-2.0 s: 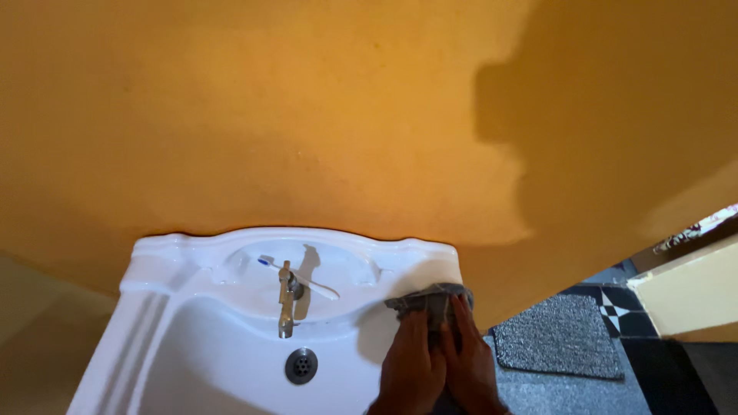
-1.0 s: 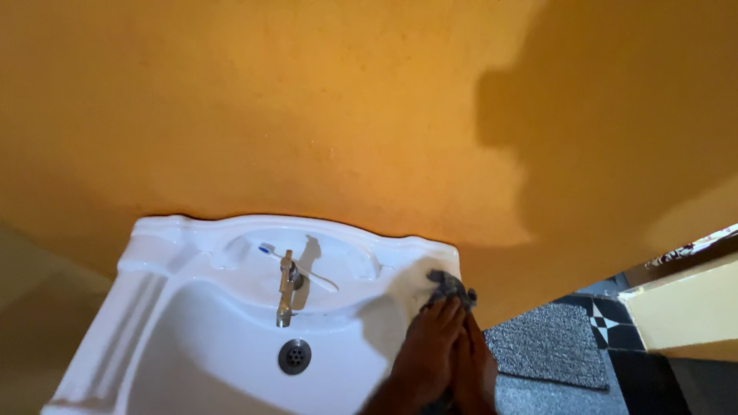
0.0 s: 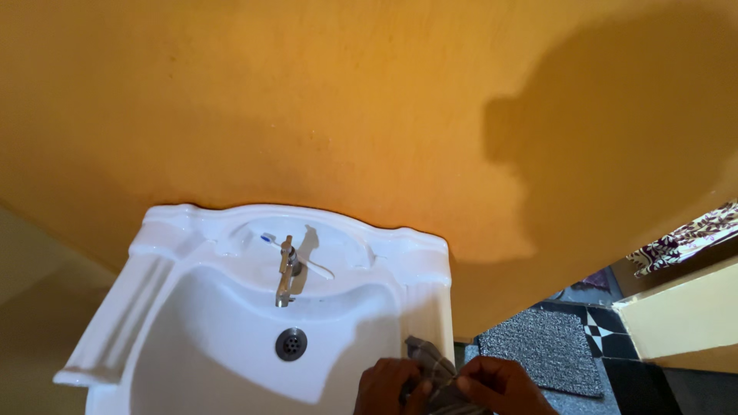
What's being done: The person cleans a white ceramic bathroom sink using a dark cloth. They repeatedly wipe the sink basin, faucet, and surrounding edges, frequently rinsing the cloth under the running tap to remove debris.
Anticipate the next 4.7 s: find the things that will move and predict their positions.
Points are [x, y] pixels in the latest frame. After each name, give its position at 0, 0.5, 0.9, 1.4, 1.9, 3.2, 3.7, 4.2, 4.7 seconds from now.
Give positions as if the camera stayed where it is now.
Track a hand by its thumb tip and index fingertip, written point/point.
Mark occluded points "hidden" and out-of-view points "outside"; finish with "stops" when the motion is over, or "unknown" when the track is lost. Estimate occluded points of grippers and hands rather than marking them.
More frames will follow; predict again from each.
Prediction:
dark grey cloth: [436, 375] [435, 373] [436, 358] [441, 356] [441, 363] [431, 369] [425, 359] [433, 358] [435, 354]
left hand: [426, 387]/[415, 380] [436, 381]/[431, 348] [433, 385]/[434, 358] [429, 389]/[437, 367] [424, 389]/[436, 372] [399, 372]/[401, 361] [416, 382]/[415, 363] [411, 387]/[419, 375] [419, 389]/[423, 374]
right hand: [464, 382]/[461, 384] [442, 322]/[441, 305] [446, 303]/[440, 284] [450, 314]/[446, 293] [453, 338]/[450, 316] [448, 351]/[439, 323] [430, 313]/[417, 286] [445, 322]/[428, 288] [446, 318]/[427, 284]

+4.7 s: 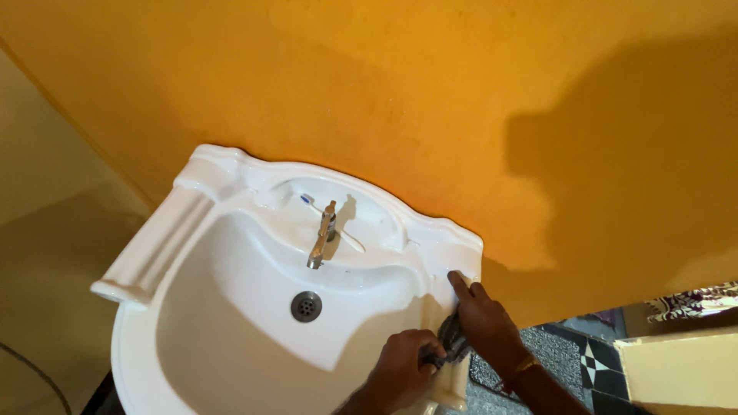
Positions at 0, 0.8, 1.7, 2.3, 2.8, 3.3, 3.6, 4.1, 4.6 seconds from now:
dark grey cloth: [451, 340] [445, 366] [442, 350] [446, 346] [452, 336] [442, 336] [444, 346] [446, 340] [451, 351]
left hand: [431, 368]/[437, 356] [429, 389]/[442, 375] [437, 372]/[432, 366] [418, 367]/[431, 358] [437, 372]/[443, 365] [428, 379]/[438, 361] [431, 376]/[441, 366] [424, 384]/[439, 357] [427, 377]/[449, 355]
right hand: [466, 309]/[455, 273] [445, 349]/[435, 326] [441, 346]/[435, 323] [459, 325]/[443, 306] [479, 319]/[463, 286] [451, 298]/[442, 278] [461, 327]/[447, 285] [453, 299]/[440, 274] [476, 332]/[480, 302]

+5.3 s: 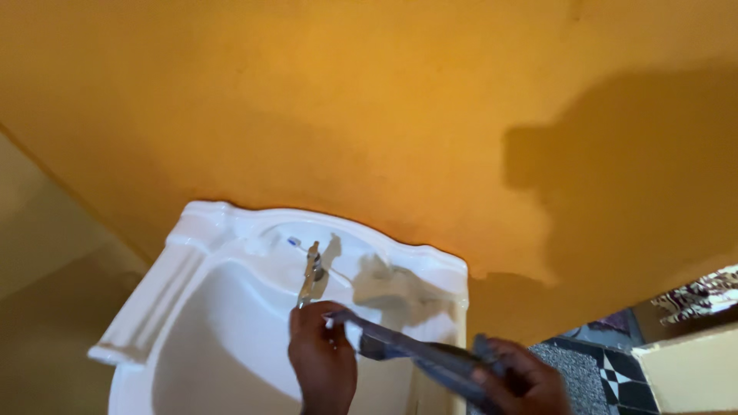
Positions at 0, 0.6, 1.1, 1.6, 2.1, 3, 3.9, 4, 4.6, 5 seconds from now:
dark grey cloth: [424, 357] [369, 369] [410, 323] [370, 366] [367, 365] [393, 380] outside outside [409, 342] [381, 391]
left hand: [335, 332]/[339, 319] [361, 338]/[370, 335] [410, 349]/[418, 334] [404, 370]/[414, 350] [412, 340]/[420, 320] [390, 402]/[394, 399] outside outside [408, 356]/[408, 324] outside/[411, 391]
right hand: [482, 371]/[489, 348] outside outside outside outside outside outside outside outside outside

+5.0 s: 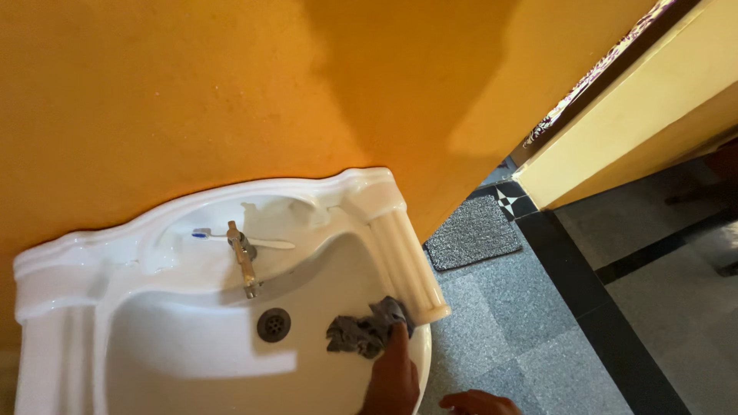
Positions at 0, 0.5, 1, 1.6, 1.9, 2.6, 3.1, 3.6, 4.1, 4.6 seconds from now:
dark grey cloth: [371, 329] [401, 333] [393, 318] [438, 327] [450, 330] [437, 296] [437, 312] [437, 310] [440, 311] [401, 239]
left hand: [403, 351]/[397, 314] [430, 355]/[425, 306] [376, 317]/[369, 267] [362, 323]/[356, 314] [439, 367]/[433, 356] [443, 349]/[435, 323] [438, 347]/[421, 340] [431, 339]/[422, 336] [420, 332]/[414, 332] [380, 315]/[379, 318]
right hand: [455, 409]/[447, 398] [448, 399]/[445, 385] [434, 367]/[430, 358] [526, 305]/[525, 314] [453, 301]/[458, 288] [433, 268]/[416, 256] [446, 306]/[442, 287] [440, 273]/[435, 260] [453, 307]/[440, 290] [380, 281]/[370, 250]

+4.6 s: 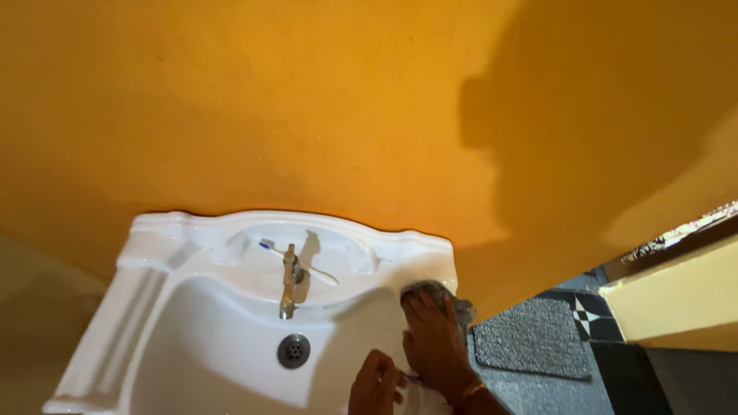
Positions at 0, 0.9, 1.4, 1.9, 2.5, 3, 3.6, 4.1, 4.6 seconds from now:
dark grey cloth: [438, 300] [327, 395] [332, 389] [299, 401] hidden hidden [301, 364] [329, 352] [364, 369]
left hand: [396, 369]/[395, 371] [256, 334]/[301, 321] [350, 408]/[346, 391] [304, 401]/[315, 372] [274, 347]/[300, 367] [314, 343]/[314, 336] [294, 362]/[289, 355] [315, 356]/[306, 357] [347, 348]/[336, 343]
right hand: [404, 334]/[403, 300] outside/[394, 406] [354, 379]/[321, 381] [290, 379]/[296, 391] [323, 365]/[319, 345] [323, 331]/[303, 344] [287, 325]/[304, 358] [347, 360]/[335, 321] [395, 359]/[373, 326]

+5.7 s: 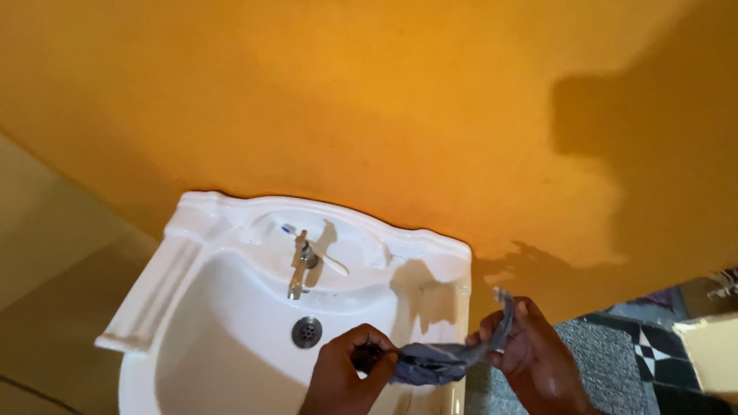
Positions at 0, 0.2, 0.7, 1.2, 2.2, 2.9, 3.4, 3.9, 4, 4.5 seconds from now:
dark grey cloth: [438, 361] [439, 386] [456, 390] [492, 399] [459, 308] [463, 276] [467, 299] [468, 275] [465, 295] [465, 283]
left hand: [393, 359]/[389, 356] [425, 378]/[417, 376] [479, 392]/[474, 382] [476, 385]/[473, 371] [370, 363]/[368, 356] [455, 332]/[448, 283] [470, 321]/[444, 265] stops
right hand: [525, 297]/[500, 308] [474, 385]/[475, 350] [472, 400]/[479, 388] [532, 386]/[510, 382] [466, 322]/[461, 301] [470, 282]/[469, 276] [472, 296]/[470, 288] [471, 282]/[468, 275] stops

